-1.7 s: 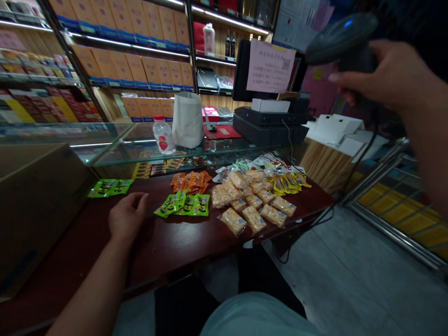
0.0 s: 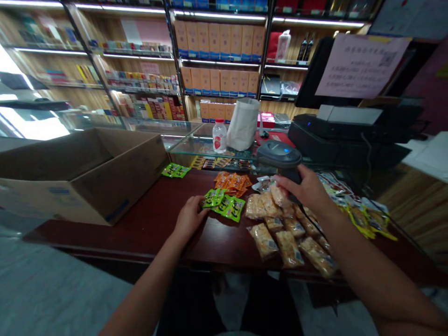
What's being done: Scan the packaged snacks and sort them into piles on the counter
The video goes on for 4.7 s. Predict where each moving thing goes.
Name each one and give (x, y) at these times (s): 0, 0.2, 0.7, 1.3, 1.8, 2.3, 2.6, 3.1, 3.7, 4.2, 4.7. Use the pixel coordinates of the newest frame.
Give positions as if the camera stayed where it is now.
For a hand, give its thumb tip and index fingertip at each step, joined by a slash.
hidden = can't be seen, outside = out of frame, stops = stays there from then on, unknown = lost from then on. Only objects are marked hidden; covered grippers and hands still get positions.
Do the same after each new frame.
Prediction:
dark gray barcode scanner: (281, 159) (290, 157) (307, 145) (291, 160) (295, 153) (294, 153) (282, 165) (280, 168) (281, 168) (283, 166) (284, 163)
green snack packet: (212, 198) (216, 195) (213, 164) (240, 153) (283, 167) (258, 144) (246, 145) (248, 145) (212, 148) (187, 161) (199, 156)
left hand: (208, 208)/(207, 201) (206, 203)/(207, 201) (199, 176)/(192, 176) (236, 168)/(230, 169) (273, 183)/(271, 178) (245, 158)/(238, 163) (228, 161)/(224, 164) (226, 163)/(224, 166) (191, 164)/(186, 170) (172, 167)/(170, 170) unknown
right hand: (272, 178)/(279, 178) (281, 176)/(288, 174) (300, 165)/(302, 165) (284, 174)/(287, 180) (283, 170)/(285, 169) (287, 166)/(288, 171) (281, 177)/(287, 185) (279, 179)/(286, 186) (282, 180)/(287, 186) (282, 178)/(287, 185) (283, 175)/(288, 182)

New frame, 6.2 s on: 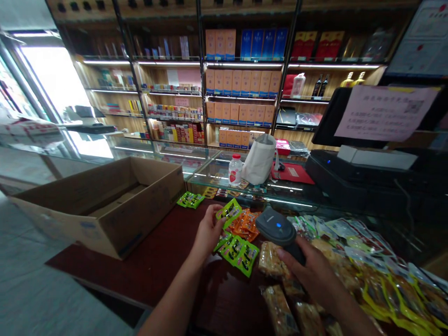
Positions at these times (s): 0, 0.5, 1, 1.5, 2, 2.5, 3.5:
dark gray barcode scanner: (278, 230) (276, 232) (276, 234) (282, 241) (288, 244) (289, 242) (291, 247)
green snack packet: (230, 213) (239, 205) (240, 205) (201, 211) (182, 198) (187, 197) hidden
green snack packet: (219, 238) (219, 238) (219, 238) (219, 238) (219, 238) (219, 238) (219, 219)
left hand: (228, 217)/(223, 211) (231, 207)/(227, 210) (231, 209)/(229, 210) (197, 214)/(192, 218) (176, 196)/(175, 199) (188, 197)/(187, 202) (216, 224)/(210, 223)
right hand: (277, 246)/(276, 245) (275, 249)/(275, 254) (274, 251)/(276, 257) (281, 258)/(281, 265) (287, 262)/(289, 272) (288, 262)/(291, 273) (289, 267)/(292, 278)

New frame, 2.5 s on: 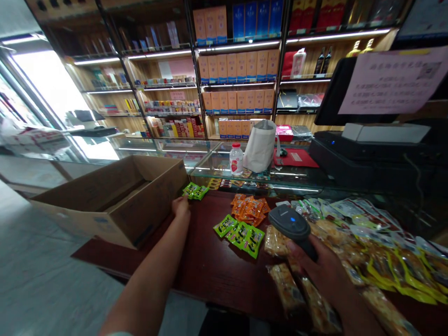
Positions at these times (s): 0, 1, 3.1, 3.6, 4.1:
dark gray barcode scanner: (291, 224) (294, 229) (281, 233) (291, 229) (293, 229)
green snack packet: (224, 226) (222, 208) (192, 190) hidden hidden
left hand: (192, 190)/(191, 195) (220, 213)/(214, 213) (191, 184)/(193, 185) (228, 220)/(220, 223) (249, 248)/(243, 243)
right hand: (290, 242)/(294, 252) (291, 246)/(295, 257) (279, 250)/(279, 254) (289, 246)/(290, 253) (290, 246)/(291, 253)

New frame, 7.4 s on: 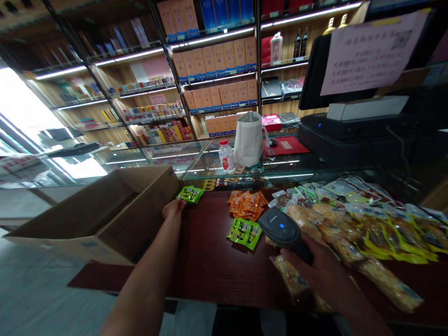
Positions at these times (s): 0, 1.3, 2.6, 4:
dark gray barcode scanner: (282, 230) (285, 227) (272, 238) (270, 235)
green snack packet: (237, 231) (236, 223) (229, 215) (183, 190)
left hand: (176, 193)/(177, 195) (234, 226)/(226, 228) (228, 223)/(221, 223) (182, 193)/(177, 194)
right hand: (282, 249)/(281, 243) (285, 244)/(285, 240) (275, 256)/(273, 243) (270, 253)/(271, 243)

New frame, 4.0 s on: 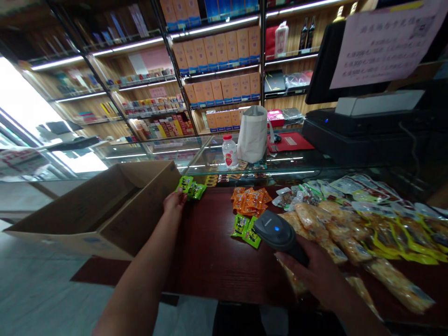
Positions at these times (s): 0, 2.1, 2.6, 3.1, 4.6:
dark gray barcode scanner: (277, 232) (303, 223) (307, 221) (310, 221) (296, 229)
green snack packet: (253, 234) (253, 234) (253, 234) (253, 234) (245, 220)
right hand: (277, 251)/(276, 240) (300, 240)/(305, 246) (302, 239)/(308, 247) (308, 239)/(307, 240) (296, 247)/(293, 240)

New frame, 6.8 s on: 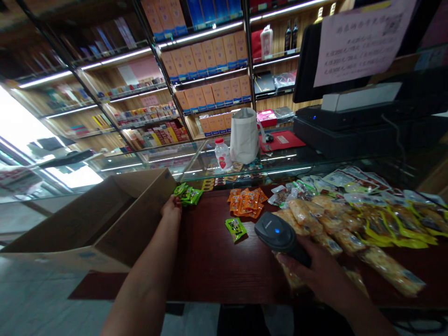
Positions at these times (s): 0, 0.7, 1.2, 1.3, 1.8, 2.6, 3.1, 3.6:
green snack packet: (236, 229) (236, 229) (236, 229) (236, 229) (236, 229) (248, 245) (251, 235) (231, 220)
left hand: (169, 191)/(172, 192) (170, 192)/(172, 192) (173, 198)/(172, 193) (173, 199)/(172, 194) (193, 202)/(190, 202) (251, 244)/(245, 227) (250, 241)/(247, 241) (227, 228)/(226, 230)

